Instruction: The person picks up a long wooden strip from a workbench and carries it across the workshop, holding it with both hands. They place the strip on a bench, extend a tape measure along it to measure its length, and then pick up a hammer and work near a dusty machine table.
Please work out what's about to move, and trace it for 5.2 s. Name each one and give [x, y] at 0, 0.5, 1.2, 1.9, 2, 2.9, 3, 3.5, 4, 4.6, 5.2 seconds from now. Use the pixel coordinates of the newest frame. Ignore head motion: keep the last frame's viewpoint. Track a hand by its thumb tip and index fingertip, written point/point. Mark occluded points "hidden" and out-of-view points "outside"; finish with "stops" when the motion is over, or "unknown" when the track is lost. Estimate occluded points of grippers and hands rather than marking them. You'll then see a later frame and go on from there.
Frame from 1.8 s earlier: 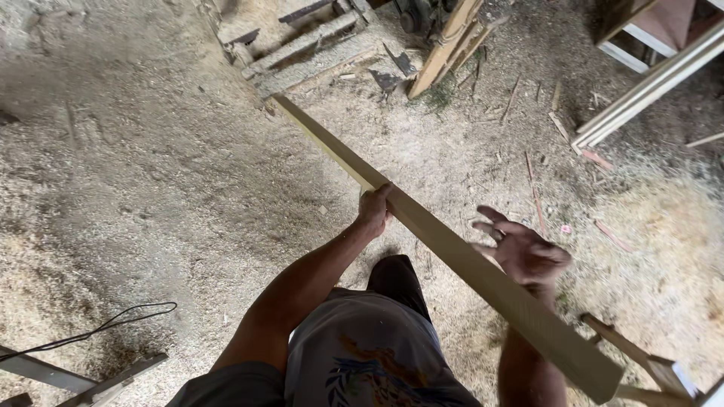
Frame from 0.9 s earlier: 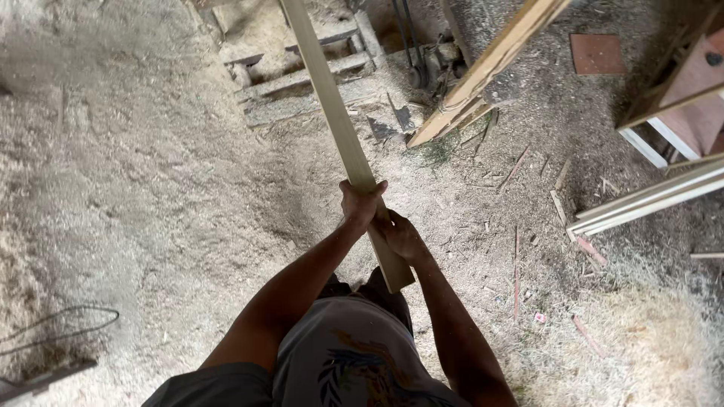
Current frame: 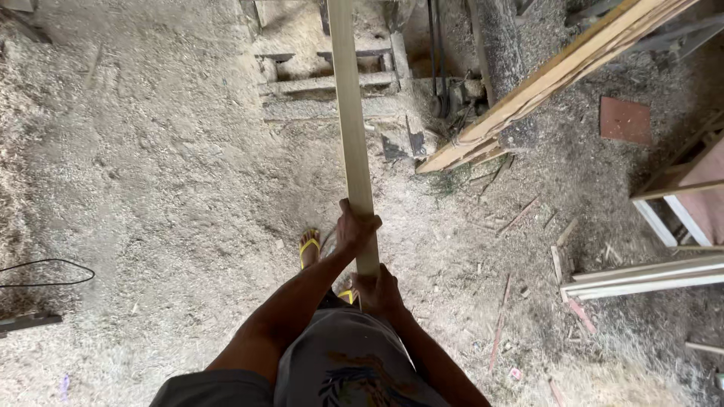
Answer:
long pale wooden strip: [351, 118] [344, 122] [338, 111] [331, 106] [330, 104] [327, 100] [327, 99] [326, 97] [324, 92] [324, 85] [325, 69]
left hand: [380, 218]/[351, 199] [377, 204]/[343, 191] [370, 188]/[340, 171] [358, 182]/[332, 167] [357, 180]/[330, 165] [352, 179]/[325, 164] [352, 179]/[327, 165] [350, 175]/[325, 161] [347, 166]/[320, 152] [346, 156]/[322, 142] [347, 135]/[325, 122]
right hand: [349, 273]/[367, 269] [342, 263]/[358, 258] [347, 229]/[360, 243] [336, 226]/[349, 239] [334, 224]/[346, 238] [332, 221]/[343, 231] [331, 220]/[343, 230] [331, 214]/[341, 224] [329, 207]/[338, 217] [330, 193]/[337, 207] [330, 172]/[337, 186]

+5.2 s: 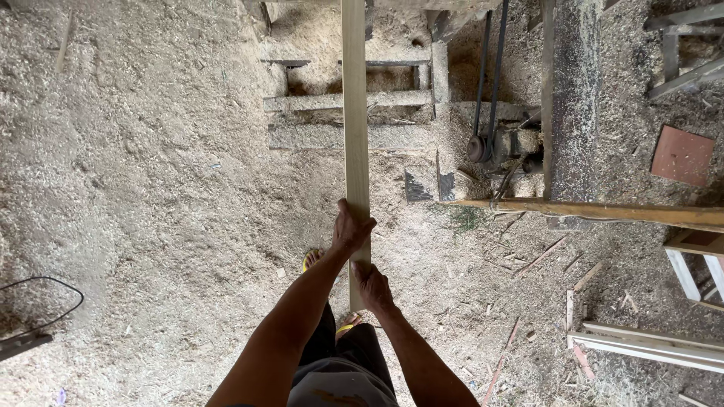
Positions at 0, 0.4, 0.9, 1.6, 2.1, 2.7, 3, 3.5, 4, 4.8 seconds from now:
long pale wooden strip: [355, 127] [358, 114] [357, 88] [358, 55] [358, 39] [362, 17] [364, 9] outside outside outside
left hand: [376, 219]/[350, 197] [378, 197]/[354, 176] [380, 168]/[357, 146] [387, 130]/[359, 109] [388, 102]/[360, 82] [389, 62]/[368, 37] [393, 41]/[371, 12] [392, 11]/outside outside outside
right hand: [352, 262]/[358, 268] [354, 242]/[361, 248] [356, 215]/[367, 224] [362, 173]/[365, 177] [364, 148]/[369, 158] [368, 104]/[369, 121] [367, 81]/[368, 98] [367, 50]/[365, 67] [364, 32]/[369, 58] outside

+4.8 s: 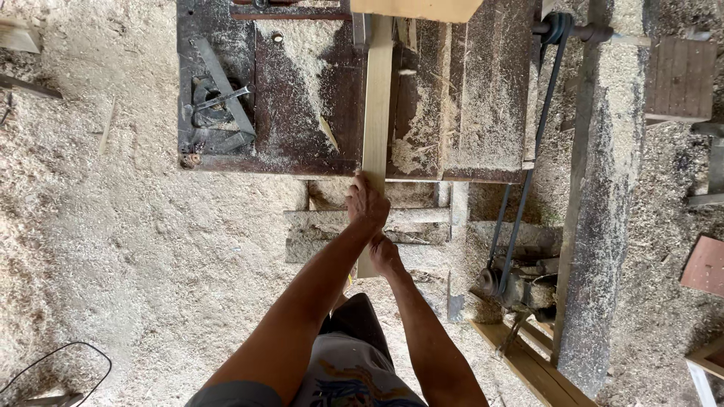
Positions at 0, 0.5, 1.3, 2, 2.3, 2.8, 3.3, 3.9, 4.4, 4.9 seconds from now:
long pale wooden strip: [378, 99] [379, 84] [384, 75] [449, 90] [449, 90] [449, 90] [449, 90] [449, 90] [412, 123] [395, 121]
left hand: [381, 199]/[361, 171] [386, 168]/[358, 138] [381, 134]/[361, 100] [176, 146]/[173, 106] [123, 87]/[128, 58] outside outside outside outside outside
right hand: [363, 227]/[366, 234] [364, 197]/[368, 216] [365, 161]/[369, 188] [274, 166]/[325, 179] [164, 87]/[208, 99] outside outside outside outside outside

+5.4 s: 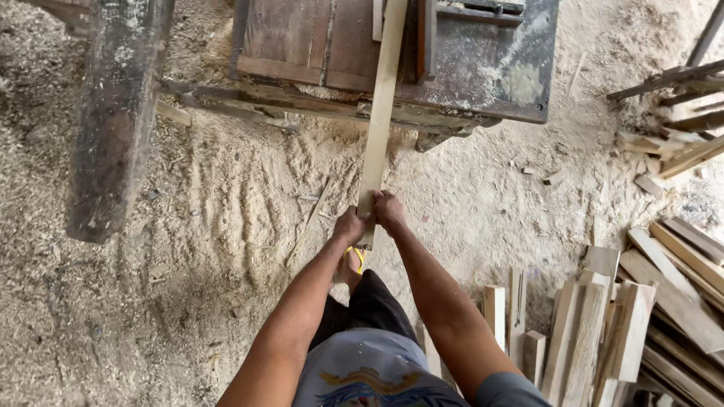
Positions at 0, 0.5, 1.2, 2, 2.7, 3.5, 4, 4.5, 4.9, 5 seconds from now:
long pale wooden strip: [384, 96] [384, 121] [384, 128] [385, 129] [383, 138] [382, 145] [383, 153] [382, 163] [380, 185] [380, 198]
left hand: [377, 208]/[364, 208] [378, 230]/[359, 229] [374, 257]/[355, 251] [372, 291]/[355, 283] [367, 326]/[348, 313] [359, 344]/[351, 330] [361, 353]/[351, 343] [358, 365]/[348, 349] [355, 389]/[348, 372] outside/[351, 393]
right hand: [371, 179]/[369, 188] [375, 201]/[372, 210] [372, 230]/[371, 233] [364, 270]/[363, 269] [360, 307]/[363, 301] [350, 336]/[357, 321] [348, 354]/[363, 325] [346, 362]/[357, 341] [350, 378]/[367, 353] [352, 400]/[365, 373]

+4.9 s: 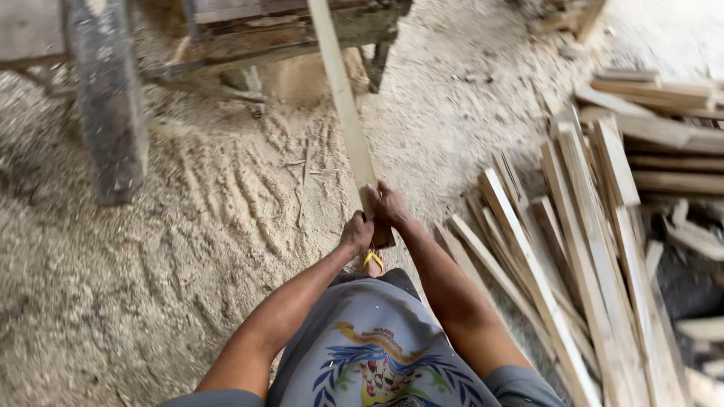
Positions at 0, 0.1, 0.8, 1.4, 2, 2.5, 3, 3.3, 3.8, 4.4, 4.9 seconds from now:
long pale wooden strip: [345, 111] [350, 120] [406, 194] [550, 358] [623, 202] [560, 56] outside outside outside outside outside
left hand: [375, 213]/[367, 214] [382, 229]/[376, 230] [455, 297]/[417, 280] outside [595, 291]/[579, 260] [557, 140]/[545, 132] [562, 39]/[554, 38] outside outside outside outside
right hand: [362, 181]/[371, 175] [371, 199]/[377, 193] [452, 374]/[462, 361] outside [493, 372]/[519, 382] [515, 222]/[521, 218] [563, 107]/[570, 101] [569, 50]/[579, 49] outside outside outside

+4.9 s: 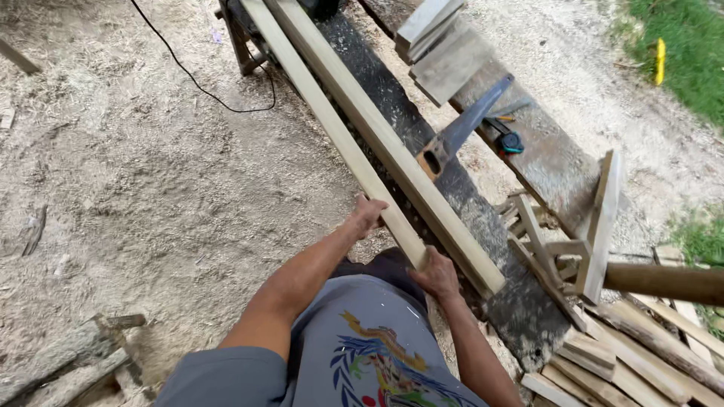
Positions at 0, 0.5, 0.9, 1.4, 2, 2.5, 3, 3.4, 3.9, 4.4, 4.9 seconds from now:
long pale wooden strip: [337, 133] [352, 97] [353, 104] [358, 105] [323, 68] [291, 26] [291, 26] [291, 26] hidden hidden hidden
left hand: [391, 199]/[373, 193] [410, 168]/[392, 162] [406, 162]/[390, 168] [381, 133]/[365, 140] [292, 59]/[289, 74] [285, 28]/[282, 45] [97, 26]/[107, 39] outside outside outside outside
right hand: [405, 267]/[424, 247] [426, 225]/[442, 205] [424, 211]/[443, 189] [389, 171]/[414, 135] [306, 70]/[335, 54] [289, 57]/[317, 12] [101, 52]/[103, 42] outside outside outside outside

